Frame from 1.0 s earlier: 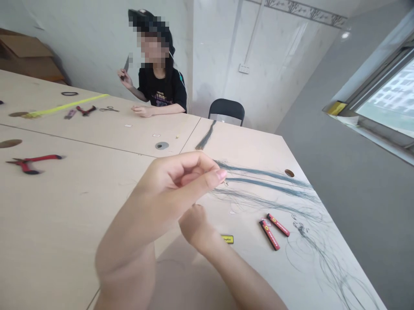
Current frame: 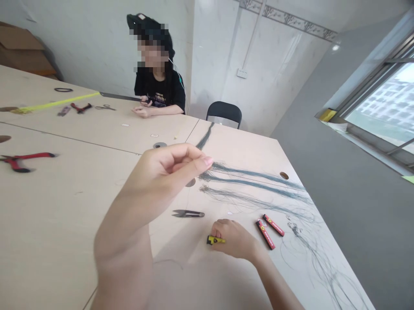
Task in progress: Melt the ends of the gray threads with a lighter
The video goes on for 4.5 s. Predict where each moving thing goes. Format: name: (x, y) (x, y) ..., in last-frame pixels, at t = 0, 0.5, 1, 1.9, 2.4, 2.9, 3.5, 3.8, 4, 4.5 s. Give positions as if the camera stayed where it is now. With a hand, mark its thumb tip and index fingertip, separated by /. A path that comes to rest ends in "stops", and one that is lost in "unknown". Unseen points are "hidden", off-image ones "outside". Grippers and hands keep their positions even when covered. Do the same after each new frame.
yellow lighter: (217, 240) (257, 167) (249, 178) (241, 179) (240, 178) (251, 176) (257, 184) (259, 188) (257, 187) (265, 182)
thin gray thread: (213, 162) (213, 162) (230, 168) (233, 172) (232, 172) (228, 168) (226, 175) (226, 178) (228, 178) (231, 176)
left hand: (208, 157)/(203, 173) (210, 156)/(204, 172) (227, 163)/(222, 175) (230, 168)/(226, 179) (228, 169)/(224, 178) (225, 164)/(221, 173) (222, 169)/(213, 181) (225, 170)/(215, 183) (228, 172)/(219, 185) (231, 171)/(222, 184)
right hand: (213, 249)/(213, 241) (261, 157)/(252, 160) (252, 154)/(246, 190) (241, 163)/(244, 192) (241, 166)/(243, 194) (252, 154)/(240, 186) (229, 173)/(232, 184) (231, 177)/(233, 187) (231, 177)/(233, 187) (235, 174)/(242, 188)

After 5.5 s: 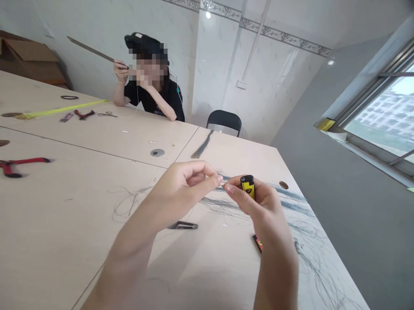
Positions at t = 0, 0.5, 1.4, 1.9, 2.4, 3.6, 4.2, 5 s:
yellow lighter: (248, 188) (245, 185) (242, 190) (235, 189) (235, 188) (203, 257) (211, 253) (211, 253)
thin gray thread: (224, 183) (223, 185) (225, 179) (228, 183) (228, 182) (219, 174) (219, 175) (233, 171)
left hand: (221, 175)/(213, 190) (221, 180)/(214, 192) (224, 174)/(221, 186) (227, 176)/(222, 190) (227, 177)/(220, 190) (215, 171)/(214, 177) (214, 168)/(211, 181) (197, 152)/(200, 158)
right hand: (225, 183)/(226, 195) (226, 184)/(228, 195) (241, 166)/(244, 197) (237, 174)/(244, 201) (239, 176)/(244, 202) (199, 259)/(199, 257) (211, 193)/(202, 197) (261, 184)/(282, 205)

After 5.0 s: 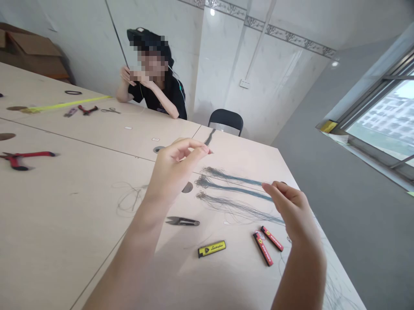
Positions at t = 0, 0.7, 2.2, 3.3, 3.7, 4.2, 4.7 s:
thin gray thread: (237, 170) (228, 190) (257, 214) (257, 216) hidden hidden hidden
thin gray thread: hidden hidden hidden hidden (206, 190) (220, 190) (229, 183)
left hand: (203, 150)/(206, 155) (165, 181)/(162, 181) (193, 197)/(187, 196) (202, 197)/(195, 197) (202, 195)/(201, 195) (218, 192)/(215, 192) (228, 180)/(223, 188)
right hand: (264, 183)/(284, 204) (287, 203)/(296, 221) (325, 225)/(331, 240) (345, 217)/(342, 232) (245, 190)/(242, 194) (221, 190)/(220, 194) (232, 183)/(229, 189)

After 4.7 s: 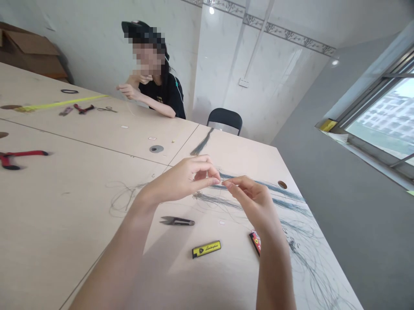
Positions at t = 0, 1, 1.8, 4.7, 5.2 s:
yellow lighter: (206, 250) (206, 250) (206, 250) (203, 252) (257, 201)
thin gray thread: (222, 183) (226, 188) (227, 188) (124, 129) (193, 162)
left hand: (221, 180)/(216, 187) (226, 185)/(219, 193) (227, 184)/(220, 192) (129, 137)/(125, 134) (190, 155)/(186, 169)
right hand: (225, 183)/(222, 189) (231, 187)/(229, 195) (230, 189)/(229, 195) (205, 258)/(194, 252) (256, 187)/(243, 191)

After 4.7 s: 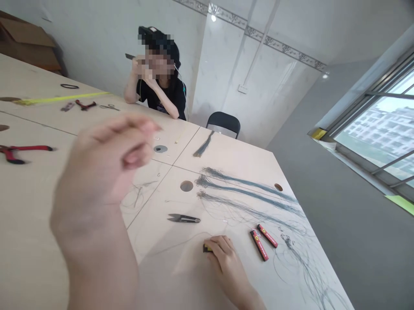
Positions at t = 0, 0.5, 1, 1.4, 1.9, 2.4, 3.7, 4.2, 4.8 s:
yellow lighter: (208, 247) (265, 197) (242, 182) (240, 185) (240, 186) (239, 187) (256, 178) (255, 176) (246, 181)
thin gray thread: (161, 131) (215, 161) (229, 173) (233, 178) (233, 179) (233, 179) (232, 172) stops
left hand: (165, 138)/(161, 135) (214, 155)/(208, 167) (226, 167)/(219, 180) (234, 172)/(225, 185) (233, 174)/(223, 185) (232, 174)/(224, 186) (233, 166)/(226, 178) (232, 166)/(226, 179) (230, 163)/(227, 173)
right hand: (211, 252)/(201, 247) (264, 185)/(251, 189) (240, 166)/(242, 193) (240, 170)/(243, 197) (240, 172)/(242, 200) (240, 174)/(240, 200) (235, 170)/(234, 178) (236, 170)/(234, 178) (236, 167)/(227, 166)

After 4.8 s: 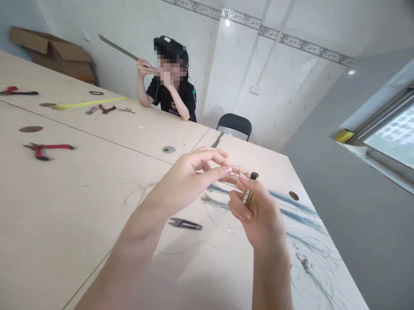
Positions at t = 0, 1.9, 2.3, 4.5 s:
yellow lighter: (249, 190) (367, 226) (370, 226) (350, 231)
thin gray thread: (235, 174) (261, 202) (259, 209) (253, 217)
left hand: (232, 166)/(229, 178) (181, 181)/(179, 191) (164, 198)/(165, 209) (171, 201)/(171, 202)
right hand: (239, 172)/(229, 170) (341, 210)/(347, 211) (342, 214)/(349, 213) (330, 226)/(336, 233)

